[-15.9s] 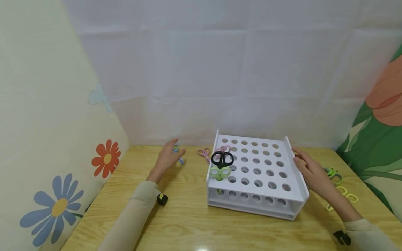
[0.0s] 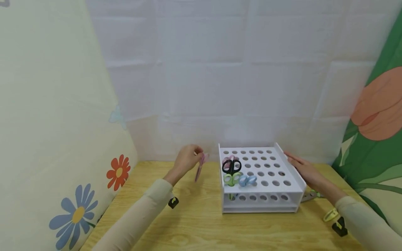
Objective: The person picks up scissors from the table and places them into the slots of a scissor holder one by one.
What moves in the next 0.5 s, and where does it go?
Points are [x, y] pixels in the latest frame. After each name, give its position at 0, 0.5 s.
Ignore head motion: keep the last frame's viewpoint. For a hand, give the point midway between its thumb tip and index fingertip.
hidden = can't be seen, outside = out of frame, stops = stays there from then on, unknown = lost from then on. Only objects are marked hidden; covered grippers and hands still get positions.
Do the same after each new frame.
pink scissors: [201, 164] [206, 153]
left hand: [196, 153] [199, 143]

